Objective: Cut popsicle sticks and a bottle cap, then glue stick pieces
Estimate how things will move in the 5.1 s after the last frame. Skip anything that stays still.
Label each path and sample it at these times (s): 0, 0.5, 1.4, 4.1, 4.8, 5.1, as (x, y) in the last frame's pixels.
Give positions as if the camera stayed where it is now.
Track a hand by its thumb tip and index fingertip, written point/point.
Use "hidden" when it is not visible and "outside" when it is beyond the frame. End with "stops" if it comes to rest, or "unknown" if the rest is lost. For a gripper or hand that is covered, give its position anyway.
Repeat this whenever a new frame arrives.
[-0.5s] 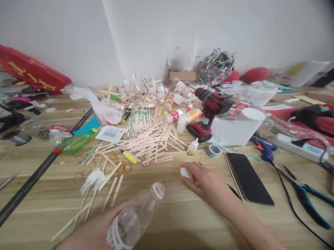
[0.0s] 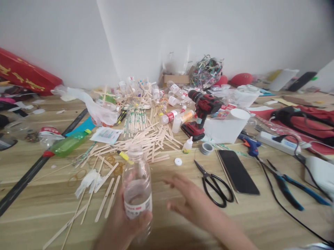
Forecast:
clear plastic bottle with red and white label: (138, 201) (200, 249) outside (134, 229) (130, 234) (130, 235)
thin white plastic bottle ring: (135, 153) hidden hidden (168, 190) stops
left hand: (148, 207)/(134, 174) outside/(150, 188) outside/(156, 218) (148, 236)/(151, 202) (144, 233)/(148, 209) (145, 236)/(148, 211)
right hand: (166, 205)/(161, 178) outside/(177, 217) outside/(215, 244) (174, 194)/(159, 176) (177, 196)/(160, 182) (177, 198)/(160, 185)

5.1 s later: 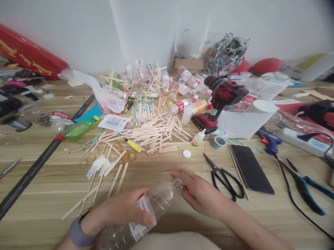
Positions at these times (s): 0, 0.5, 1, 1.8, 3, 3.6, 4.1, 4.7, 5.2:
clear plastic bottle with red and white label: (140, 219) (142, 212) (144, 198) (150, 197) (153, 195) (153, 198) (154, 200) (154, 201) (146, 190)
thin white plastic bottle ring: (178, 182) (180, 182) (182, 183) (190, 185) (193, 184) (194, 187) (195, 184) (196, 182) (178, 191)
left hand: (154, 222)/(156, 199) (150, 223)/(156, 192) (145, 206)/(156, 179) (152, 202)/(164, 179) (151, 201)/(165, 179) (153, 207)/(166, 181) (158, 213)/(165, 183) (160, 212)/(163, 180) (148, 194)/(148, 168)
right hand: (186, 190)/(169, 175) (187, 191)/(170, 177) (189, 190)/(172, 178) (198, 192)/(182, 186) (197, 190)/(182, 174) (201, 195)/(180, 180) (200, 189)/(183, 179) (197, 183)/(185, 174) (180, 192)/(174, 191)

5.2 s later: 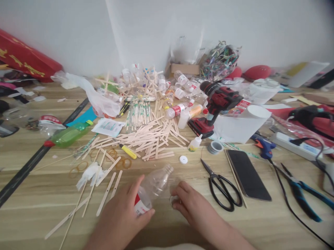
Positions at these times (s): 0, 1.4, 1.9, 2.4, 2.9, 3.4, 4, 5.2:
clear plastic bottle with red and white label: (140, 201) (138, 200) (132, 178) (125, 176) stops
white bottle cap: (183, 160) (183, 160) (182, 161) (174, 179) (169, 193) (155, 183) (152, 182) (157, 189)
thin white plastic bottle ring: (174, 201) (196, 164) (207, 159) stops
black-handled scissors: (219, 183) (219, 183) (219, 183) (219, 183) (215, 181) (213, 190) (183, 201) (185, 207)
left hand: (143, 206)/(143, 177) (143, 203)/(139, 178) (137, 178)/(132, 159) (162, 180)/(162, 169) (170, 184)/(172, 189) (153, 168)/(160, 183) (150, 168)/(156, 181) (163, 193)/(160, 182)
right hand: (177, 202)/(170, 201) (195, 165)/(193, 163) (180, 163)/(182, 160) (175, 185)/(171, 175) (209, 186)/(205, 178) (208, 194)/(204, 176) (180, 206)/(177, 187) (179, 215)/(170, 198)

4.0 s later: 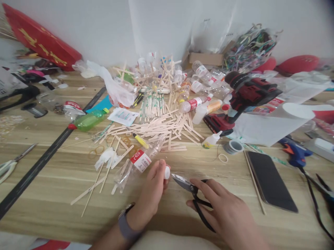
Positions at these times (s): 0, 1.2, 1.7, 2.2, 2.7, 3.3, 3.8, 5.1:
white bottle cap: (166, 172) (173, 179) (171, 176) (183, 188) (178, 184) (190, 191) (184, 182) (186, 182)
black-handled scissors: (197, 195) (200, 201) (202, 188) (204, 204) (213, 194) (212, 205) (214, 187) (211, 192)
left hand: (164, 159)/(168, 172) (179, 184)/(174, 173) (170, 162)/(167, 178) (188, 193)/(186, 183) (182, 181)/(176, 188) (193, 196)/(193, 187) (186, 184)/(184, 181) (187, 185)/(188, 180)
right hand: (192, 199)/(190, 181) (190, 207)/(182, 191) (200, 191)/(193, 173) (200, 216)/(187, 193) (206, 197)/(197, 178) (207, 212)/(192, 191) (207, 193)/(201, 176) (204, 192)/(197, 176)

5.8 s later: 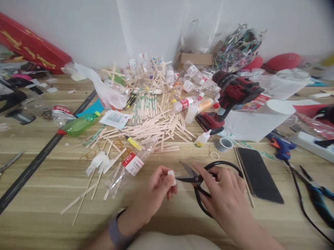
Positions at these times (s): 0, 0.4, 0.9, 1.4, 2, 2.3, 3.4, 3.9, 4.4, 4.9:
white bottle cap: (172, 177) (169, 173) (170, 174) (172, 176) (171, 174) (171, 173) (177, 184) (173, 182) (176, 183) (173, 179)
black-handled scissors: (203, 181) (200, 190) (197, 195) (198, 194) (203, 190) (200, 192) (200, 195) (201, 193) (201, 190) (201, 187)
left hand: (173, 174)/(174, 176) (169, 168)/(174, 172) (172, 171)/(173, 170) (170, 170)/(175, 173) (171, 174)/(167, 170) (174, 175)/(171, 166) (180, 188)/(178, 181) (174, 177)/(172, 193) (178, 185)/(177, 185) (175, 179)/(176, 189)
right hand: (201, 182)/(193, 165) (198, 189)/(193, 177) (194, 195)/(189, 183) (198, 193)/(192, 184) (194, 194)/(193, 181) (193, 194)/(189, 180) (196, 198)/(189, 185) unknown

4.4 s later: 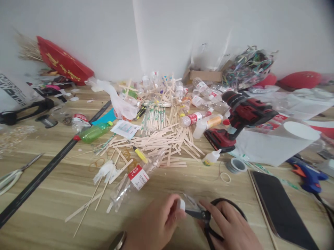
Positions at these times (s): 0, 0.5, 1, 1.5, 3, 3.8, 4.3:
white bottle cap: (181, 205) (179, 201) (174, 198) (167, 202) (168, 202) (167, 206) (167, 207)
black-handled scissors: (210, 218) (210, 215) (213, 215) (205, 226) (201, 222) (198, 218) (198, 219)
left hand: (183, 208)/(183, 208) (180, 200)/(181, 213) (179, 202)/(176, 199) (173, 185)/(171, 196) (163, 185)/(174, 198) (165, 184)/(171, 208) (165, 186)/(171, 209)
right hand: (211, 223)/(199, 201) (209, 220)/(198, 200) (208, 215)/(202, 199) (200, 224)/(194, 208) (214, 223)/(194, 205) (203, 215)/(191, 204) (206, 216)/(194, 208)

